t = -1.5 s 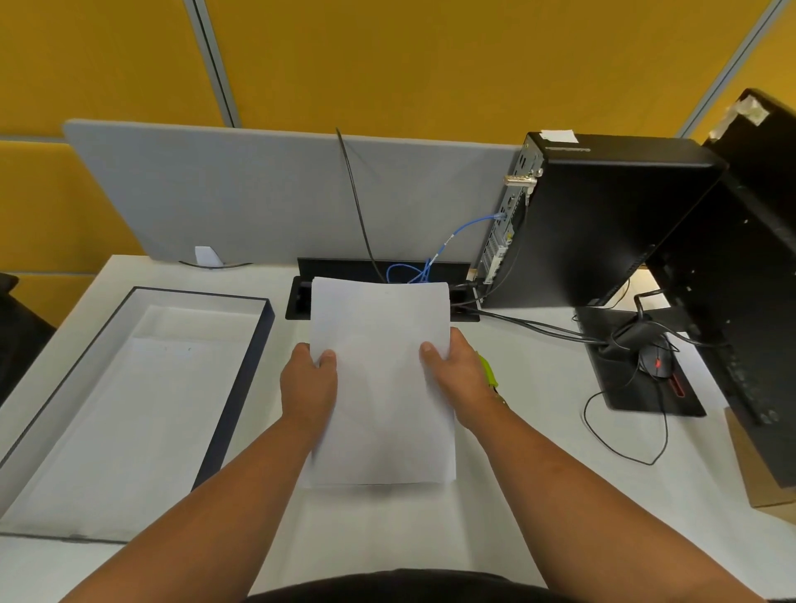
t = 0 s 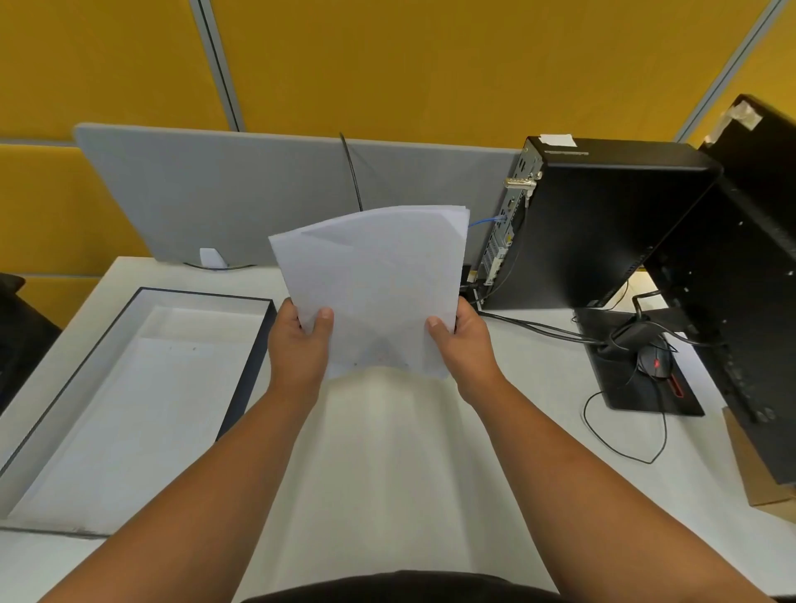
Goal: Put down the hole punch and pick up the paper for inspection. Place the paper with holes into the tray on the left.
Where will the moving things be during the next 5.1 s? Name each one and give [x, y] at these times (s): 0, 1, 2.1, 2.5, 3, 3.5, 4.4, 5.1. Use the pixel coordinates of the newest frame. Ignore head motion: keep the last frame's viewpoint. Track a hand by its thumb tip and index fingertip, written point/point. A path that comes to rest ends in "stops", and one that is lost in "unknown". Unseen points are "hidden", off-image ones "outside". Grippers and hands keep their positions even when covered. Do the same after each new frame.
stack of white hole-punched paper: [376, 296] [381, 329] [372, 345] [373, 360] [382, 376] [329, 396] [145, 430] [151, 436]
left hand: [327, 309]/[323, 297] [329, 325]/[316, 307] [305, 311]/[317, 306] [306, 355]/[306, 348] [319, 396]/[322, 387] [267, 421]/[254, 392] [54, 468]/[71, 430] [80, 470]/[92, 432]
right hand: [431, 319]/[431, 295] [430, 323]/[439, 300] [443, 301]/[448, 304] [453, 324]/[443, 325] [429, 355]/[428, 351] [389, 377]/[376, 359] [193, 420]/[205, 409] [221, 439]/[220, 425]

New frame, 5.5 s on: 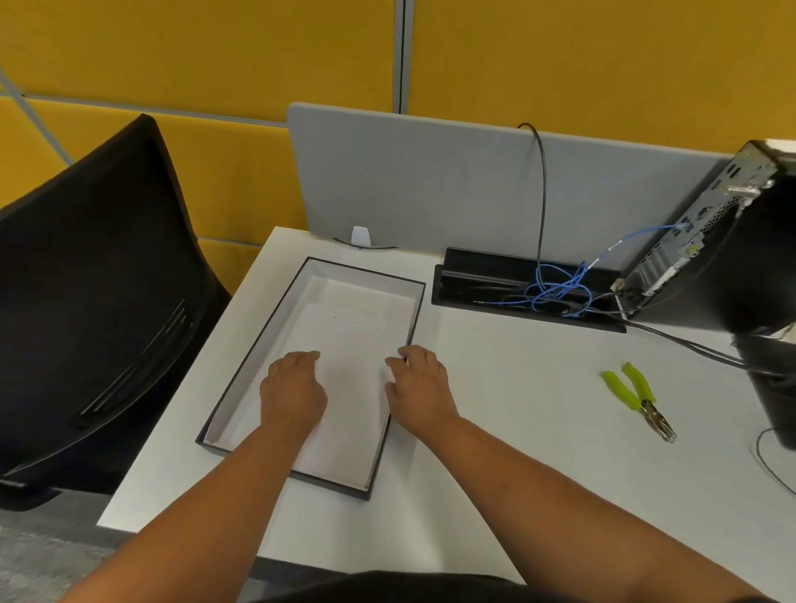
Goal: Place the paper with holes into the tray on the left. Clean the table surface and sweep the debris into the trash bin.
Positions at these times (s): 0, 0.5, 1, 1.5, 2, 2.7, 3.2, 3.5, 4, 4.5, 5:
left hand: [306, 382]/[311, 351] [407, 372]/[403, 347] [482, 413]/[460, 375] [471, 412]/[445, 377] [469, 393]/[451, 359] [467, 394]/[450, 361] [499, 431]/[463, 396] [580, 470]/[553, 425] [460, 447]/[422, 421] [467, 450]/[429, 417] [557, 537]/[529, 480]
right hand: [391, 382]/[389, 358] [487, 387]/[486, 361] [580, 419]/[586, 389] [560, 414]/[575, 385] [533, 349]/[550, 329] [533, 468]/[514, 425] [617, 437]/[612, 404] [626, 459]/[618, 418] [552, 463]/[539, 421] [619, 489]/[599, 449] [612, 513]/[607, 465]

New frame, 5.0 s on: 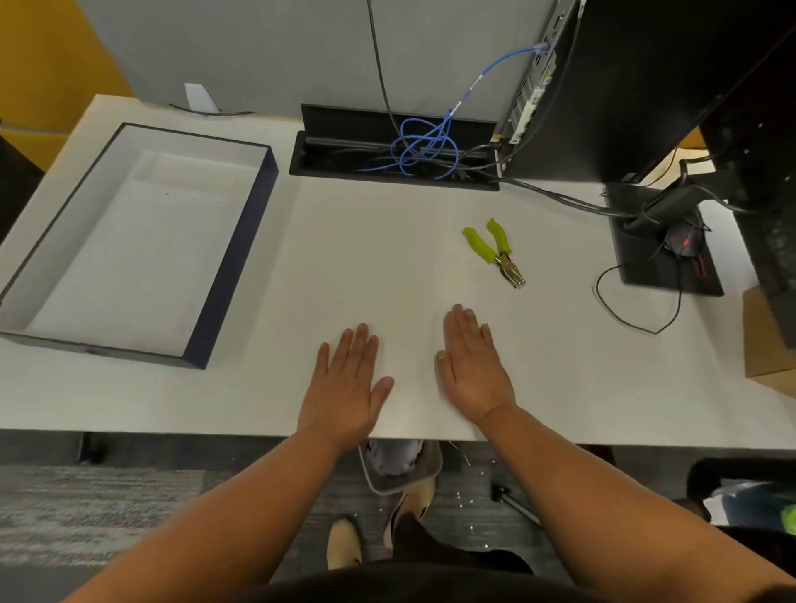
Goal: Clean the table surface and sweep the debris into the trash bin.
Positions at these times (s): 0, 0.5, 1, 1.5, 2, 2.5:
small white paper punch scraps: [405, 366] [402, 385] [399, 405] [395, 426] [381, 447] [379, 451]
left hand: [387, 377]/[370, 333] [348, 444]/[346, 401] [363, 460]/[366, 458] [364, 435]/[402, 437] [360, 442]/[398, 447] [362, 439]/[392, 447]
right hand: [444, 351]/[452, 313] [395, 405]/[385, 369] [460, 399]/[463, 362] [411, 448]/[389, 411] [440, 428]/[425, 390] [435, 434]/[423, 400]

